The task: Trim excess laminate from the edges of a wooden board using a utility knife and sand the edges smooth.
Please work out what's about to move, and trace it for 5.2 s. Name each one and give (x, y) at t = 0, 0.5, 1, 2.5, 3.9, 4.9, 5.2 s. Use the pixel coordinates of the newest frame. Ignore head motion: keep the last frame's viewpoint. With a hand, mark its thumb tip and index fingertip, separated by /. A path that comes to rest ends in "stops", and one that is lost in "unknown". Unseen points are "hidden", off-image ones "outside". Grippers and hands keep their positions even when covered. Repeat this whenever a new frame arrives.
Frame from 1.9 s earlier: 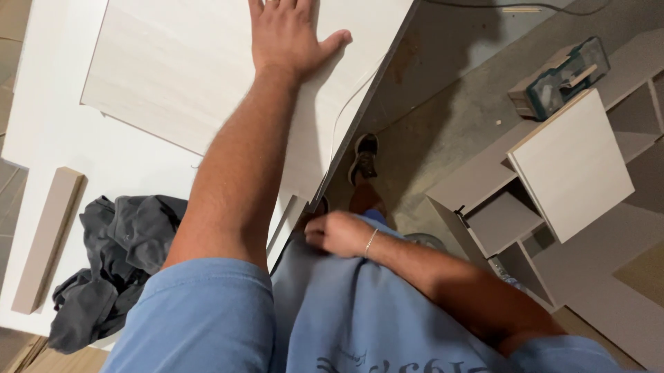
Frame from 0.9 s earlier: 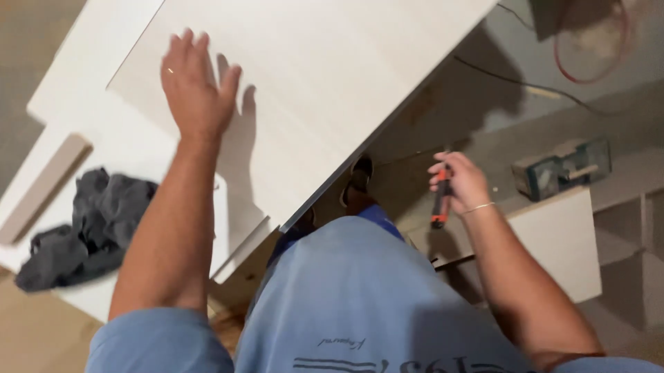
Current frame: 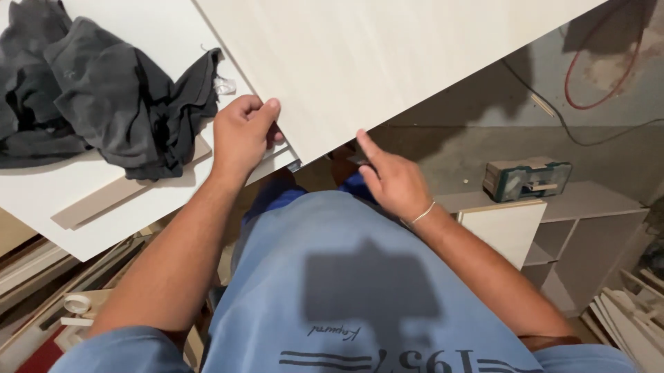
orange and black utility knife: (373, 178) (358, 174) (357, 180) (333, 193) (502, 153) (660, 11) (653, 15)
large pale wood-grain laminated board: (373, 36) (361, 50) (344, 59) (345, 62) outside stops
left hand: (273, 103)/(271, 112) (284, 92)/(273, 118) (283, 92)/(272, 116) (282, 92)/(271, 116) outside outside outside
right hand: (365, 169)/(361, 135) (356, 151)/(345, 156) (355, 148)/(344, 153) (331, 155)/(321, 160) (510, 127)/(494, 131) outside/(652, 14) outside/(653, 14)

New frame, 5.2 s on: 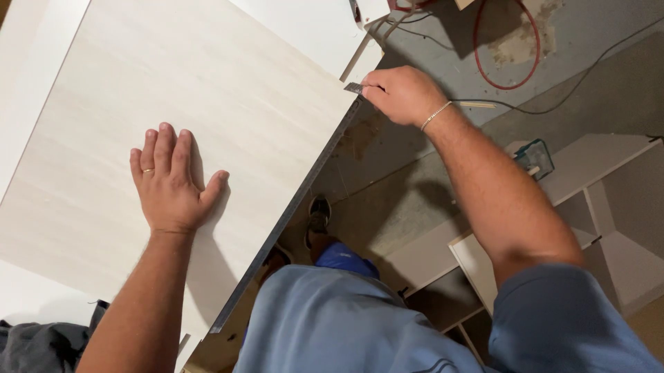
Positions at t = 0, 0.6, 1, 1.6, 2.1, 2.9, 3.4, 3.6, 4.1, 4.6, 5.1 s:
orange and black utility knife: (386, 100) (386, 110) (386, 117) (382, 126) (379, 129) (365, 150) (364, 149) (345, 177) (362, 151) (355, 159) (337, 185)
right hand: (368, 89)/(385, 100) (368, 99)/(381, 109) (367, 96)/(369, 110) (360, 99)/(357, 107) (361, 100)/(356, 109) (344, 122)/(341, 136) (346, 120)/(341, 127) (325, 154)/(320, 157) (345, 123)/(339, 128) (337, 132)/(331, 139) (318, 158)/(316, 171)

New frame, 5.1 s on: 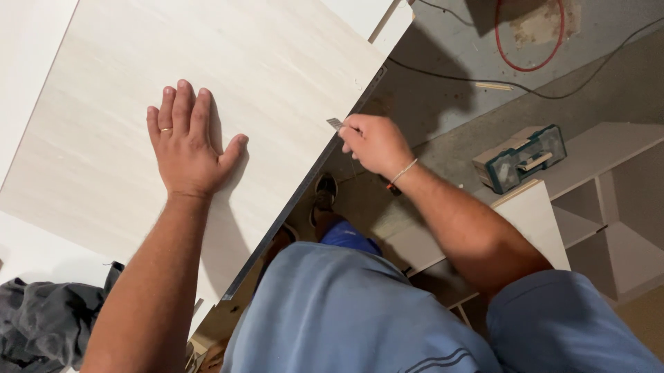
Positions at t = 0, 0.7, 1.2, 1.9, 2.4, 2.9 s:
orange and black utility knife: (363, 155) (351, 176) (344, 184) (327, 204) (337, 189) (306, 231)
right hand: (345, 126)/(342, 140) (332, 149)/(336, 165) (324, 159)/(321, 169) (310, 179)/(312, 195) (321, 159)/(318, 170) (291, 206)/(290, 217)

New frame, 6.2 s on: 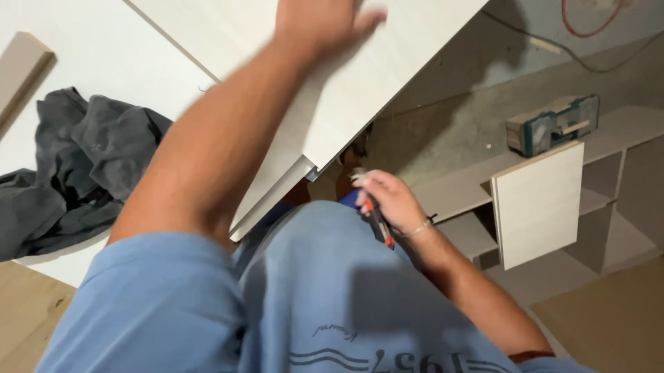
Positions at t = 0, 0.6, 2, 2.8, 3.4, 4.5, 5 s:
orange and black utility knife: (375, 212) (377, 202) (359, 220) (339, 195) (338, 192) (339, 192) (344, 192)
large pale wood-grain laminated board: (311, 31) (311, 31) (324, 42) (329, 45) (326, 52) (326, 53) (310, 59)
left hand: (382, 14)/(351, 21) (284, 155)/(273, 145) (274, 115)/(271, 129) (273, 112)/(254, 135) (273, 111)/(253, 134) (274, 111)/(255, 134) (272, 113)/(268, 127)
right hand: (363, 181)/(355, 187) (369, 190)/(363, 180) (351, 213)/(344, 204) (331, 188)/(323, 181) (330, 184)/(321, 178) (331, 185)/(325, 180) (325, 182)/(320, 174)

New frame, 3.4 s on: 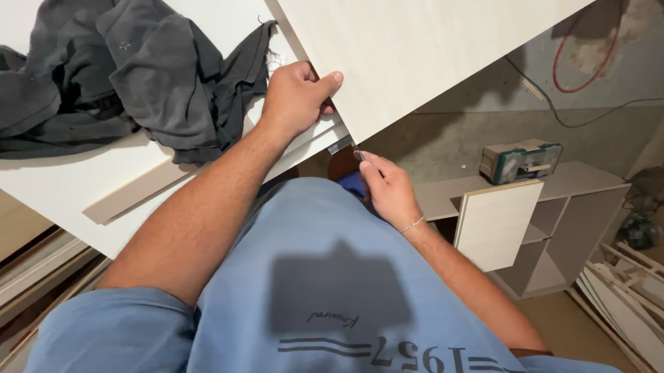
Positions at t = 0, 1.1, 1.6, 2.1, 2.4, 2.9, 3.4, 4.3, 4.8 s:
large pale wood-grain laminated board: (410, 31) (410, 32) (390, 32) (388, 32) (388, 32) (388, 43) (390, 47) stops

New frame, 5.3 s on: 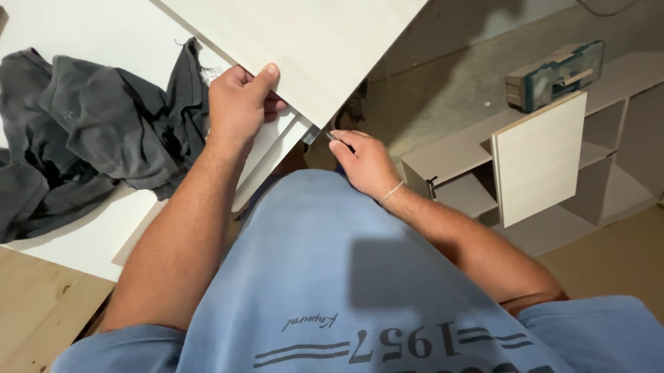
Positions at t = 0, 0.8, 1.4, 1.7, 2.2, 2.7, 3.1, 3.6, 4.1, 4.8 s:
orange and black utility knife: (354, 153) (379, 172) (377, 173) (385, 175) (368, 154) (346, 155) (343, 156) (344, 156) (350, 161) (387, 170)
large pale wood-grain laminated board: (306, 23) outside outside outside outside (298, 2) (310, 2) (316, 0) (329, 0) outside
left hand: (274, 66)/(258, 91) (312, 133)/(319, 136) (313, 133)/(317, 130) (320, 160)/(297, 119) (320, 154)/(321, 131) (255, 70)/(245, 97) (257, 73)/(255, 94) (259, 74)/(253, 97) (260, 73)/(255, 94) (324, 132)/(332, 126)
right hand: (335, 142)/(331, 134) (369, 151)/(359, 151) (368, 152)/(360, 153) (377, 149)/(368, 149) (360, 138)/(352, 139) (335, 145)/(328, 140) (333, 144)/(327, 141) (333, 144)/(327, 139) (342, 149)/(335, 146) (377, 159)/(376, 174)

